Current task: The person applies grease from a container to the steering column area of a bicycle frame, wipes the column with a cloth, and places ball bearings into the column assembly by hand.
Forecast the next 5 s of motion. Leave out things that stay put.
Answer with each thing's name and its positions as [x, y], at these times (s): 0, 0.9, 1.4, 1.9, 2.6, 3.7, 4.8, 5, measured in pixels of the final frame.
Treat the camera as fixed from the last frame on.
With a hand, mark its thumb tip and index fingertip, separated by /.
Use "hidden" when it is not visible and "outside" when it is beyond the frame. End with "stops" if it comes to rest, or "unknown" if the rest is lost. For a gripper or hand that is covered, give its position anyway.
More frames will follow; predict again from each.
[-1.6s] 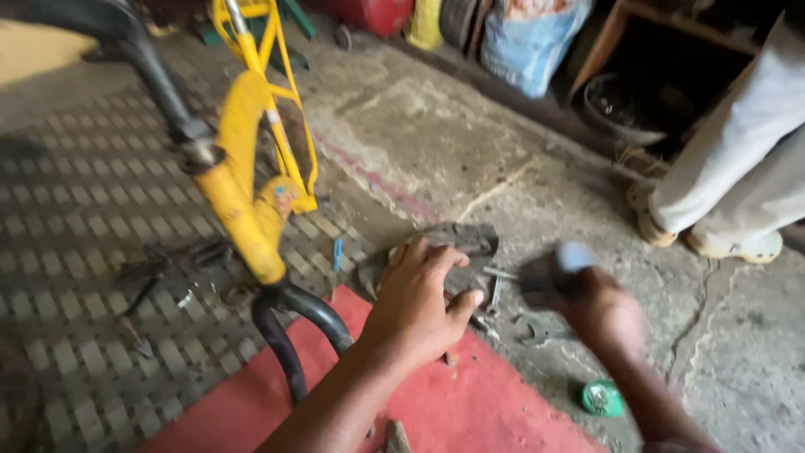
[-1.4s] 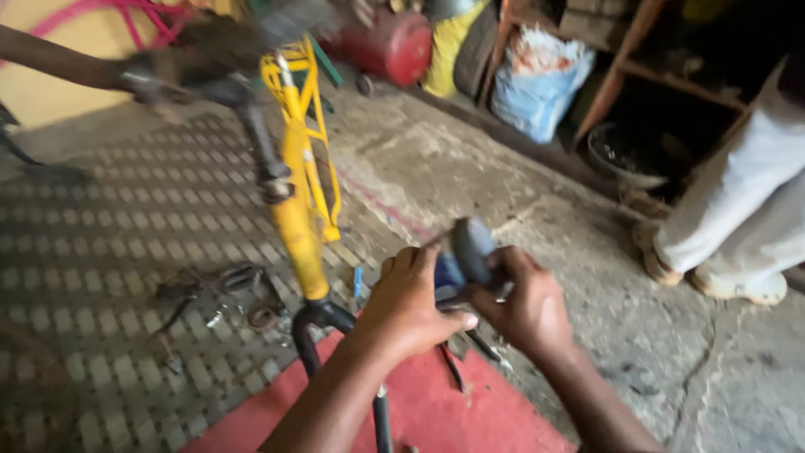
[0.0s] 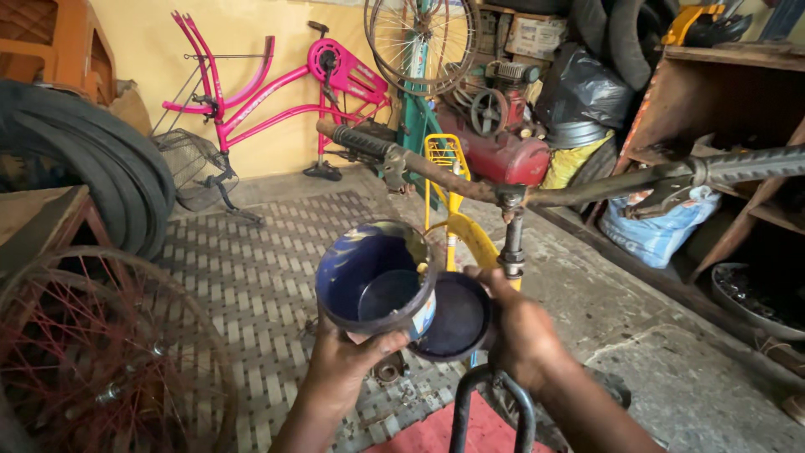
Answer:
dark blue grease container: [375, 282] [392, 302] [398, 299] [417, 277] [438, 273] [439, 277] stops
round blue container lid: [453, 317] [386, 372] [390, 367] [418, 345] [443, 331] [440, 338] [442, 342] [438, 346]
left hand: [407, 340]/[374, 272] [408, 357]/[364, 257] [402, 353]/[362, 256] [431, 322]/[385, 235] [452, 314]/[413, 239] [453, 321]/[413, 241] [455, 327]/[415, 244] [455, 329]/[416, 246]
right hand: [498, 270]/[462, 275] [479, 303]/[457, 257] [470, 307]/[443, 290] [544, 308]/[538, 273] [541, 306]/[526, 270] [539, 306]/[518, 276] [542, 302]/[533, 267] [532, 303]/[519, 269]

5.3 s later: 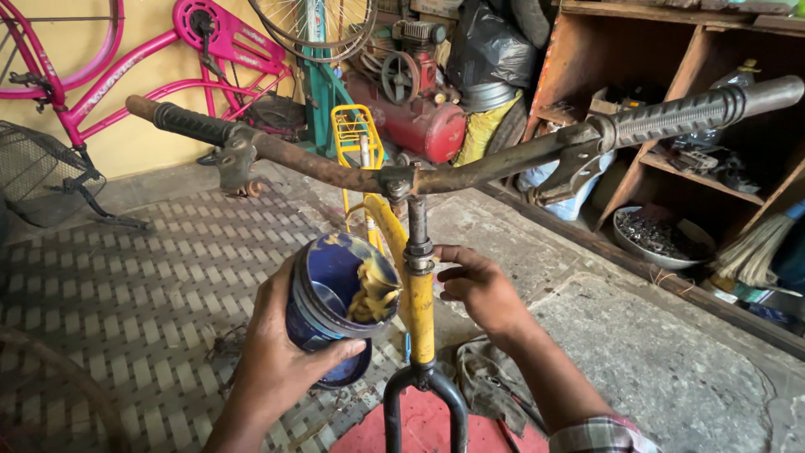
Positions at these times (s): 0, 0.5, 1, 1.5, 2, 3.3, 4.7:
dark blue grease container: [341, 293] [343, 292] [337, 295] [335, 300] [336, 302] [316, 293] [561, 352]
round blue container lid: [345, 369] [350, 368] [357, 369] [358, 372] [355, 377] [347, 360] [494, 414]
left hand: [361, 344]/[302, 254] [362, 346]/[307, 254] [358, 348]/[298, 251] [354, 355]/[295, 255] [354, 359]/[298, 258] [338, 341]/[275, 255] [565, 402]/[537, 303]
right hand: [448, 291]/[429, 258] [463, 295]/[435, 261] [446, 307]/[412, 265] [451, 302]/[426, 267] [458, 297]/[440, 270] [438, 306]/[407, 254] [632, 334]/[640, 286]

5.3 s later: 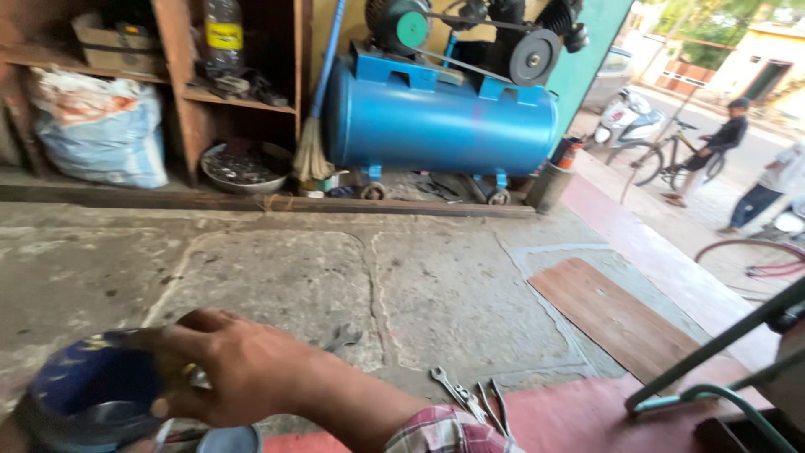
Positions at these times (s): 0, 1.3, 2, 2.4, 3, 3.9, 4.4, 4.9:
dark blue grease container: [98, 393] [63, 433] hidden hidden hidden hidden hidden hidden
left hand: [155, 436]/[92, 367] [141, 448]/[47, 382] unknown
right hand: [157, 411]/[138, 343] [149, 381]/[137, 329] outside outside outside outside outside outside

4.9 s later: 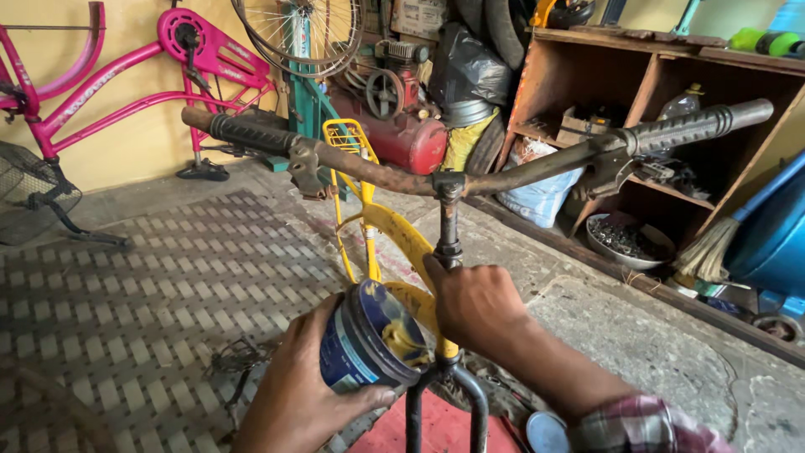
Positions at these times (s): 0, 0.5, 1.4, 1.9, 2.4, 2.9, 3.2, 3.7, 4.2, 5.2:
dark blue grease container: [372, 340] [370, 334] [316, 356] [378, 349] stops
left hand: [386, 391]/[345, 288] [385, 385]/[344, 286] [338, 376]/[282, 335] [422, 291]/[420, 264] [426, 298]/[424, 263] [412, 297]/[418, 251] [409, 295]/[418, 255] [405, 300]/[403, 264] [405, 296]/[403, 253] [409, 291]/[416, 259]
right hand: [445, 289]/[433, 259] [477, 283]/[443, 271] [476, 298]/[472, 259] [470, 305]/[463, 266] [470, 297]/[470, 242] [466, 291]/[473, 233] [467, 294]/[470, 228] [454, 291]/[426, 257] [453, 287]/[427, 250] [464, 286]/[443, 248]

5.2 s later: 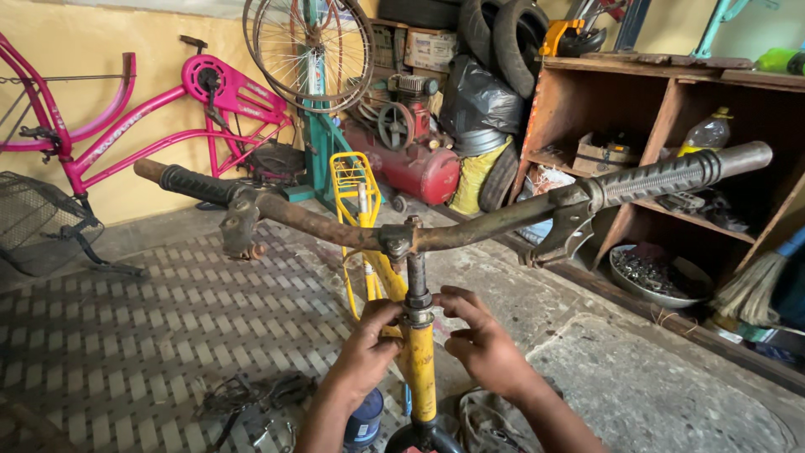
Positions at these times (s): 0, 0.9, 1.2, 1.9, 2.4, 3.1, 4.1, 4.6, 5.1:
dirty grey cloth rag: [493, 422] [493, 422] [493, 422] [493, 422] [493, 422] [493, 422] [493, 422] [555, 340] [550, 412]
left hand: [398, 346]/[407, 310] [405, 362]/[388, 310] [410, 364]/[399, 312] [400, 371]/[380, 313] [396, 358]/[382, 331] [411, 369]/[390, 312] [407, 353]/[399, 325] [482, 345]/[479, 335] [505, 335]/[529, 333]
right hand: [454, 347]/[431, 302] [462, 368]/[443, 307] [457, 378]/[441, 307] [442, 369]/[413, 316] [480, 362]/[441, 313] [462, 384]/[446, 319] outside/[492, 449] [551, 316]/[531, 288] [570, 351]/[552, 322]

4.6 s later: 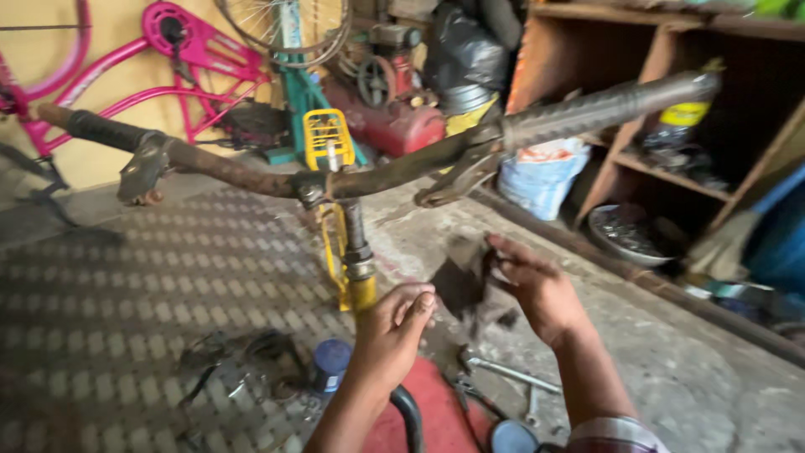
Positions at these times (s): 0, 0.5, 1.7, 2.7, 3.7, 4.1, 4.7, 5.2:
dark blue grease container: [332, 366] [332, 366] [332, 366] [323, 323] [297, 265] [309, 262] [372, 285] [489, 337]
dirty grey cloth rag: [475, 284] [483, 353] [463, 416] stops
left hand: [432, 297]/[433, 288] [464, 290]/[490, 289] [333, 326]/[324, 317] [317, 323]/[299, 312] [220, 237]/[268, 235] [236, 235]/[277, 233] [310, 266]/[361, 274] [369, 243]/[372, 239]
right hand: [510, 272]/[494, 246] [516, 302]/[509, 277] [466, 284]/[474, 271] [458, 315]/[471, 288] [348, 349]/[344, 274] [344, 349]/[326, 277] [357, 352]/[447, 239] [476, 347]/[536, 320]

